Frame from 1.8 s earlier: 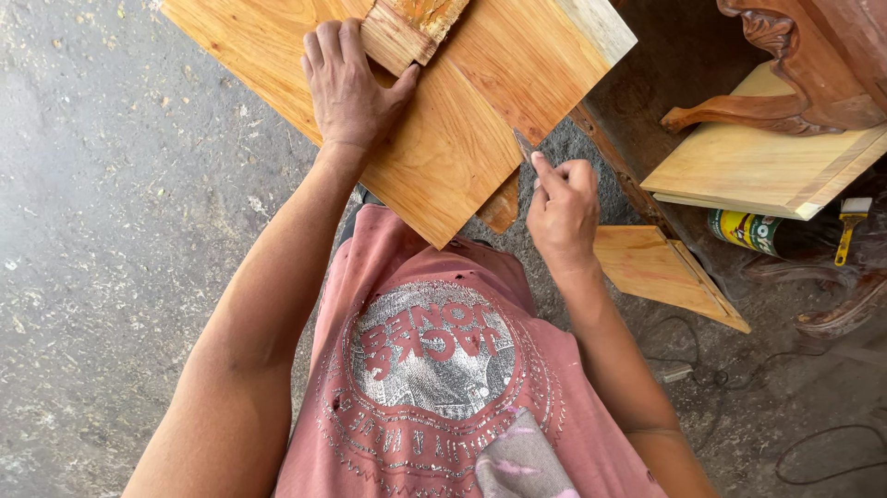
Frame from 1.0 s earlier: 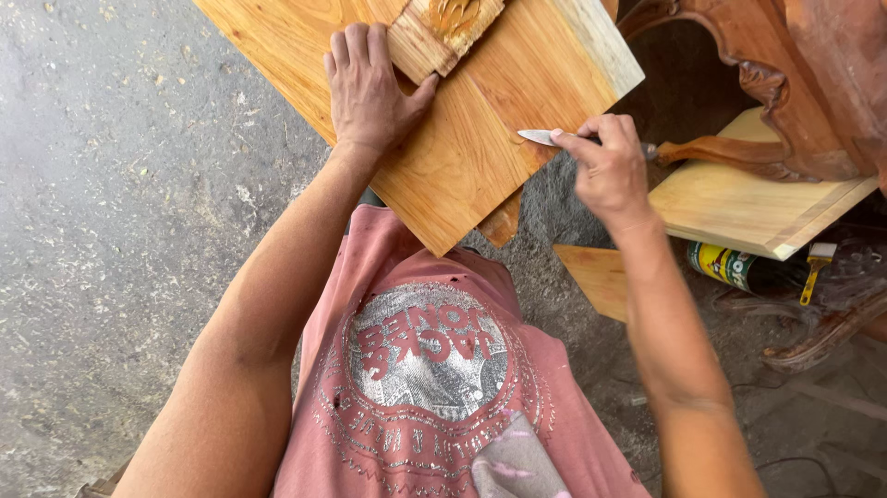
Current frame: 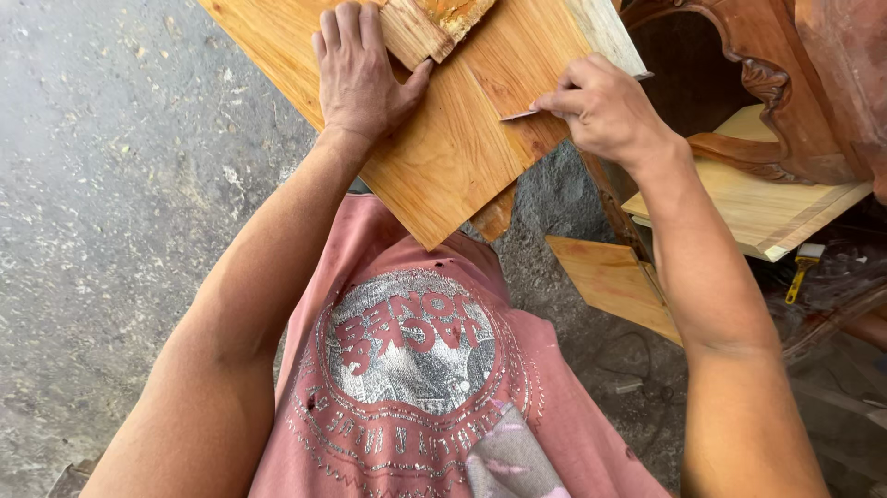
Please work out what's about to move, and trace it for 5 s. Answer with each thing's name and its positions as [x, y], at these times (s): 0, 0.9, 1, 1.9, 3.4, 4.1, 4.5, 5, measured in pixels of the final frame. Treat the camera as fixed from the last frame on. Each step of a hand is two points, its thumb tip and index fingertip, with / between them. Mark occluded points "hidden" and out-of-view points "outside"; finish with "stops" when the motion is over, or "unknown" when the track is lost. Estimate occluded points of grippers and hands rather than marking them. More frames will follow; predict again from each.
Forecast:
small knife with dark handle: [538, 112] [534, 107] [541, 138] [542, 177] [540, 186] [541, 173] [560, 180] [582, 231]
wood scrap with orange putty: [437, 17] [434, 20] [435, 22] [439, 19] [438, 40] [437, 36] [458, 12] outside
left hand: [426, 64]/outside [424, 61]/outside [428, 61]/outside [425, 61]/outside [432, 62]/outside [427, 65]/[383, 2] [437, 60]/[386, 1] [323, 40]/outside
right hand: [562, 105]/[543, 107] [555, 102]/[533, 105] [556, 133]/[540, 133] [539, 190]/[545, 168] [546, 204]/[542, 183] [543, 161]/[541, 155] [565, 173]/[564, 160] [581, 244]/[593, 227]

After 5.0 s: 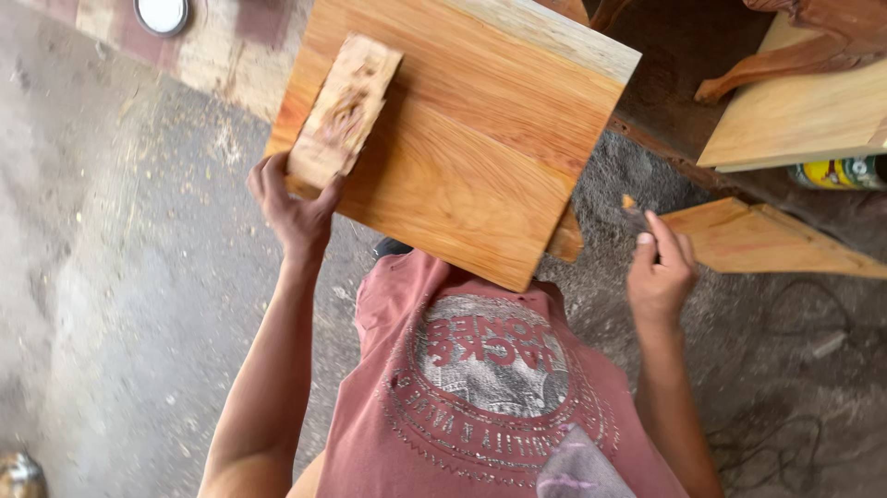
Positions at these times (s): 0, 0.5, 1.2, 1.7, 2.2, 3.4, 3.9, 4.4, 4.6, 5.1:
large square wooden panel: [446, 118] [446, 118] [446, 118] [446, 118] [446, 118] [446, 118] [446, 118] [446, 118] [451, 102] [426, 99]
small knife with dark handle: [642, 221] [501, 209] [397, 108] [391, 108] [401, 103] [408, 138] [288, 82] [314, 100] [385, 119] [532, 212]
wood scrap with orange putty: [345, 113] [338, 127] [241, 89] [247, 70] [253, 68] [224, 62] stops
left hand: [340, 173]/[294, 150] [326, 195]/[289, 153] [248, 166]/[201, 120] [253, 146]/[203, 92] [260, 144]/[209, 90] [260, 152]/[172, 119] [262, 151]/[175, 94] [275, 172]/[223, 150] [358, 192]/[387, 193] [367, 243]/[388, 213]
right hand: [648, 234]/[652, 214] [504, 225]/[509, 205] [411, 128]/[393, 104] [414, 127]/[388, 103] [412, 122]/[396, 99] [419, 149]/[411, 130] [305, 93]/[285, 78] [329, 105]/[318, 93] [396, 128]/[392, 113] [531, 252]/[539, 225]

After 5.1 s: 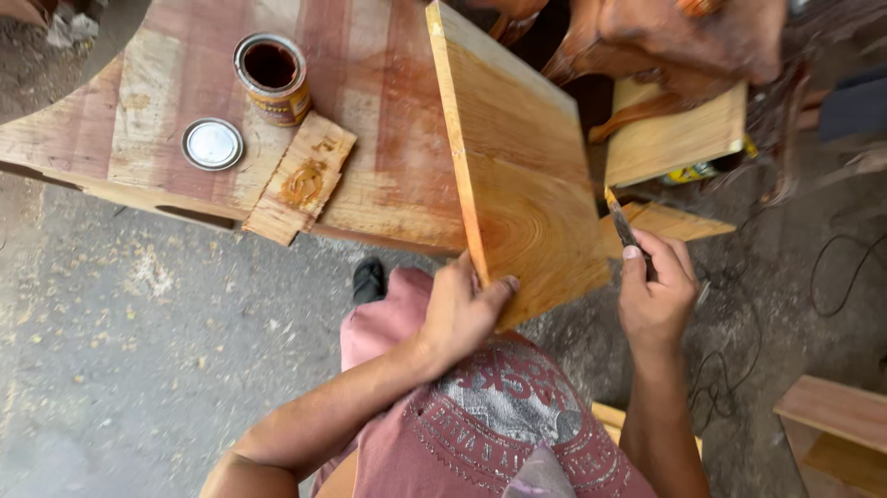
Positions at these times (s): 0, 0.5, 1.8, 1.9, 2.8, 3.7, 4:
large square wooden panel: [524, 173] [550, 169] [536, 166] [536, 165] [540, 166] stops
small knife with dark handle: [622, 225] [605, 217] [508, 175] [509, 176] [510, 176] [505, 155] [510, 162]
left hand: [506, 282]/[501, 259] [583, 317]/[567, 282] [544, 302]/[521, 283] [545, 299]/[519, 283] [549, 293]/[522, 274] [546, 292]/[522, 277] [539, 291]/[515, 275]
right hand: [630, 250]/[632, 231] [652, 231]/[626, 214] [554, 189]/[516, 172] [552, 186]/[514, 170] [559, 177]/[525, 164] [544, 155]/[519, 149] [549, 153]/[522, 156]

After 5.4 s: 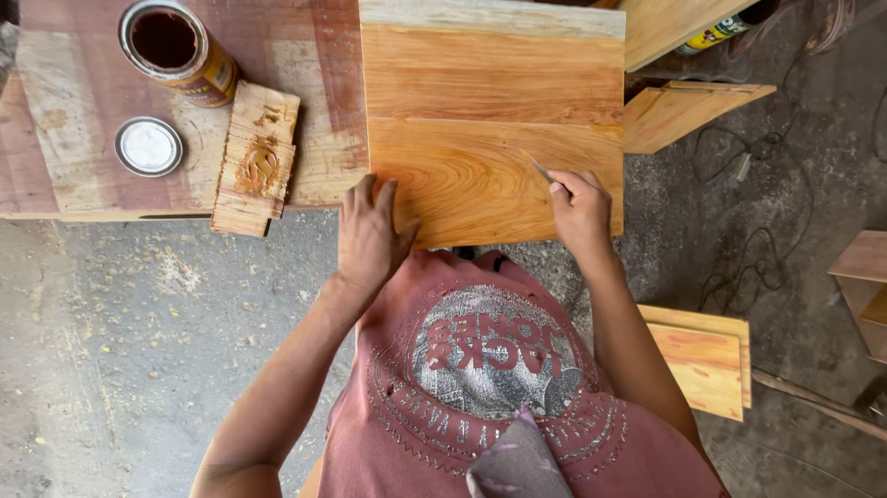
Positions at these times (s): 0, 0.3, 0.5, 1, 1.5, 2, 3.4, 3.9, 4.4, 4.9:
large square wooden panel: [493, 125] [498, 121] [494, 119] [508, 111] outside outside [645, 2] [646, 14] stops
small knife with dark handle: [543, 173] [556, 172] [603, 175] [646, 170] [737, 107] [827, 17] outside outside outside outside
left hand: [414, 224]/[392, 180] [428, 235]/[398, 191] [461, 232]/[436, 188] [587, 207]/[604, 171] [599, 79]/[580, 19] [446, 57]/[402, 6] [469, 54]/[413, 30] [478, 60]/[422, 38] stops
right hand: [555, 186]/[553, 172] [566, 183]/[565, 170] [610, 186]/[610, 175] [652, 180]/[649, 171] [739, 123]/[738, 109] [825, 59]/[842, 27] outside outside [859, 28]/outside [850, 19]/outside

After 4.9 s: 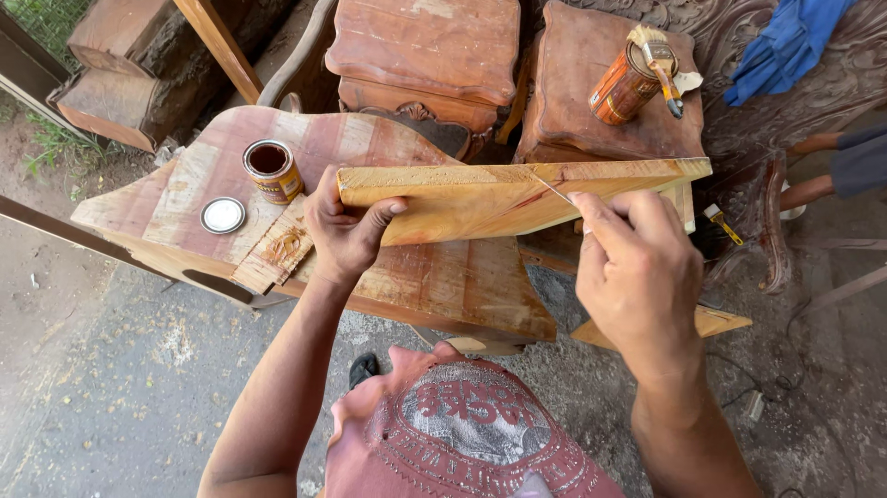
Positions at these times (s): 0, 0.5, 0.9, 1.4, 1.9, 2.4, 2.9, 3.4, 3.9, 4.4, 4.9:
large square wooden panel: [510, 202] [506, 187] [503, 179] [498, 191] [503, 207] [502, 207] [507, 206] [503, 199] [510, 189] [533, 181] [539, 188]
small knife with dark handle: [561, 195] [680, 164] [638, 202] [699, 188] [579, 209] [594, 207] [571, 185] [730, 208] [647, 194] [660, 256] [596, 366]
left hand: [407, 201]/[382, 185] [402, 176]/[380, 158] [399, 155]/[374, 135] [393, 179]/[368, 164] [392, 201]/[368, 186] [397, 203]/[374, 187] [402, 189]/[380, 173] [388, 177]/[368, 149] [369, 212]/[348, 195] [409, 153]/[372, 123] [547, 120]/[547, 84]
right hand: [595, 219]/[580, 190] [683, 188]/[684, 174] [634, 222]/[635, 213] [684, 201]/[672, 193] [601, 239]/[596, 206] [619, 245]/[608, 210] [599, 226]/[590, 198] [688, 198]/[705, 184] [602, 184]/[620, 188] [633, 226]/[628, 236] [594, 340]/[592, 341]

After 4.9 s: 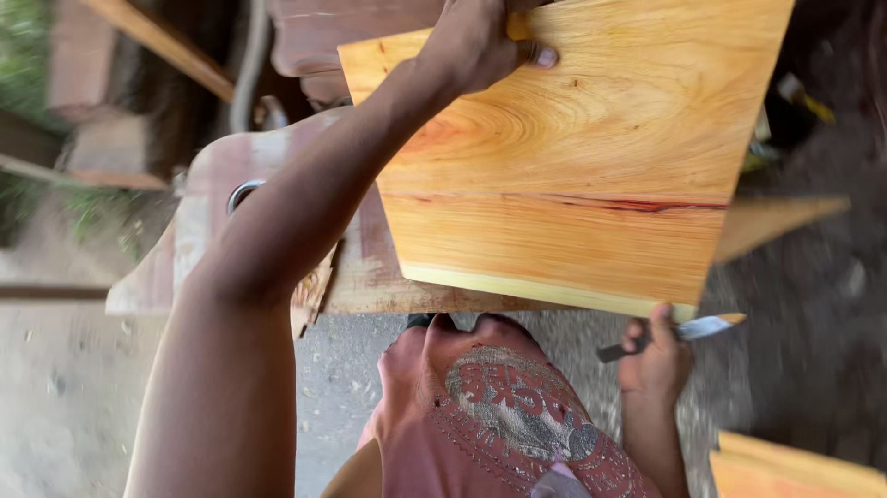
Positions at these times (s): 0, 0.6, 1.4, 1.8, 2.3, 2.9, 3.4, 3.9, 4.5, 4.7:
large square wooden panel: [561, 166] [534, 233] [512, 251] stops
small knife with dark handle: [672, 336] [557, 415] [631, 382] [583, 414] [538, 349] [546, 380] [579, 389] [577, 361] [575, 326] [574, 326]
wood scrap with orange putty: [312, 288] [310, 282] [308, 276] [351, 286] [512, 307] [513, 305] [517, 229] [543, 240] [533, 242] [526, 246]
left hand: [554, 59]/[544, 7] [593, 219]/[609, 181] [330, 327]/[261, 292] [352, 348]/[319, 296] [483, 354]/[474, 298] [477, 346]/[477, 291] [492, 278]/[481, 224] [521, 293]/[502, 228] [514, 283]/[494, 227] [513, 280]/[493, 223]
right hand: [665, 308]/[662, 306] [569, 383]/[557, 387] [604, 379]/[612, 370] [568, 417]/[576, 411] [533, 376]/[545, 355] [543, 402]/[551, 387] [580, 392]/[580, 397] [588, 416]/[590, 401] [595, 337]/[573, 327] [592, 337]/[583, 328]

